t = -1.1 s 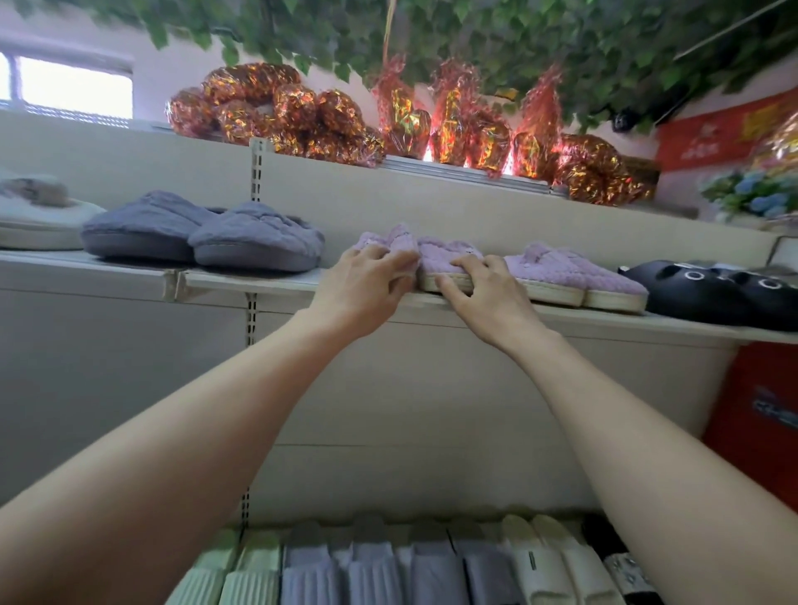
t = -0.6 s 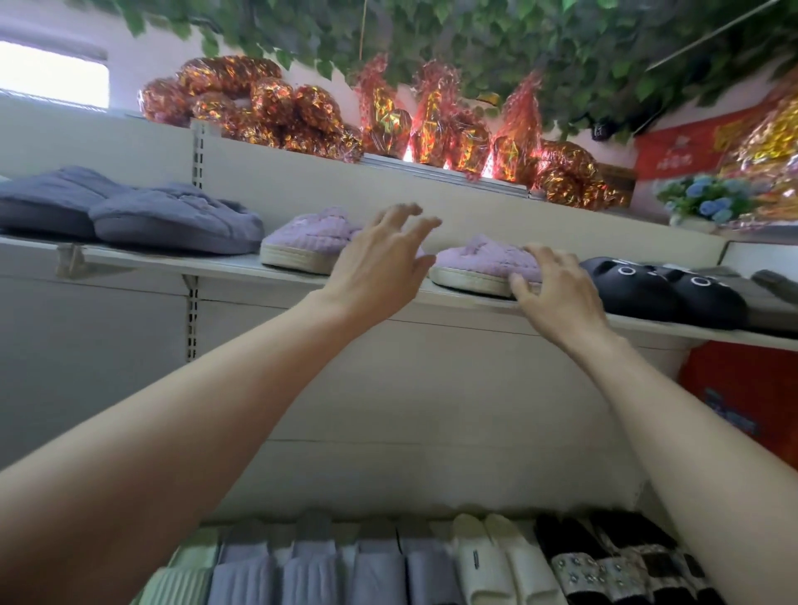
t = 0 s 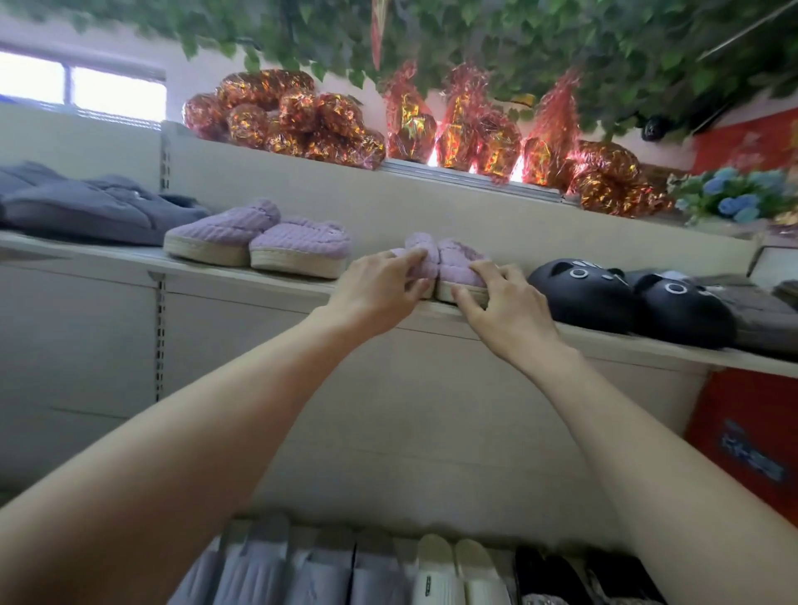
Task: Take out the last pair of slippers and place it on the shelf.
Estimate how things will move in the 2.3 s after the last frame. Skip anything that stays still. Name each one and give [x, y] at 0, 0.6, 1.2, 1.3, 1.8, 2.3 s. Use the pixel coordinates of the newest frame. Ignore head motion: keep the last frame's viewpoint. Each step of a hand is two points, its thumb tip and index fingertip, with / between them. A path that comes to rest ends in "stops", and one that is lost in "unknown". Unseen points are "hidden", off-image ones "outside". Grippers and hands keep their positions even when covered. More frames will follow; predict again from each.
lilac plush slipper: [416, 262] [382, 264] stops
lilac plush slipper: [461, 271] [480, 278] stops
black cat-face slipper: [582, 294] [582, 294] [582, 292] [578, 290] [511, 282] [511, 282]
black cat-face slipper: [680, 309] [680, 309] [655, 304] [655, 303] [667, 309] [667, 309]
left hand: [427, 277]/[421, 254] [468, 274]/[470, 247] [632, 309]/[606, 264] [635, 308]/[609, 264] [682, 304]/[672, 257] outside
right hand: [456, 288]/[468, 267] [563, 295]/[574, 261] [662, 308]/[671, 280] [660, 307]/[670, 280] [746, 299]/[739, 278] outside

